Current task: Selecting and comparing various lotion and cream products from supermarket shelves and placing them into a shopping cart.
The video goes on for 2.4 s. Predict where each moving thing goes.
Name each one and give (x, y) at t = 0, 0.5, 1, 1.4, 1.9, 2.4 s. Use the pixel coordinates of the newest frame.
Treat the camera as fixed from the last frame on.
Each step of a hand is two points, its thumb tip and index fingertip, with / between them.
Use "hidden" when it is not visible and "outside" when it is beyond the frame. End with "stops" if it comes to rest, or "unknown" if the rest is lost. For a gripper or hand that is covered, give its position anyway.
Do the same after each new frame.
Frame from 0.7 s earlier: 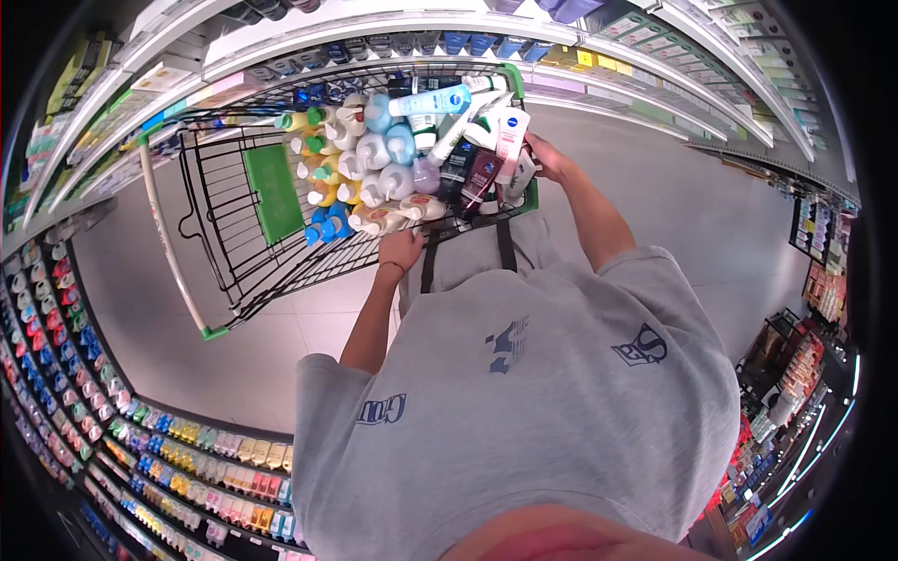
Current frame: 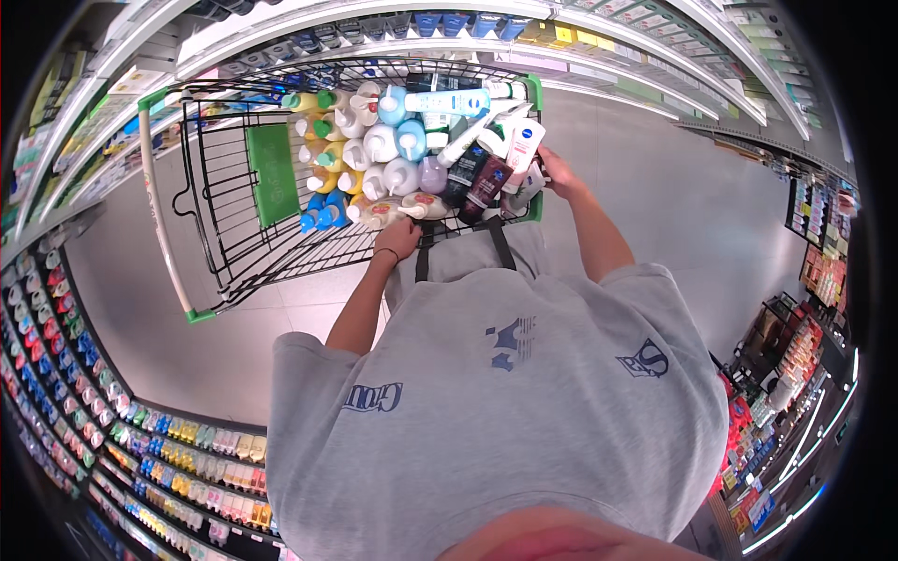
black wire shopping cart with green trim: (354, 168) (355, 155) (353, 163) (352, 165) (353, 157) (373, 150)
purple lotion tube: outside outside outside outside outside (637, 58)
left hand: (418, 228)/(411, 232) (414, 227)/(400, 229) (414, 229)/(404, 229) (415, 227)/(410, 229) (387, 212)/(386, 214) (440, 19)/(414, 1)
right hand: (538, 143)/(529, 150) (546, 149)/(537, 150) (543, 54)/(540, 48) outside outside (580, 70)/(590, 59)

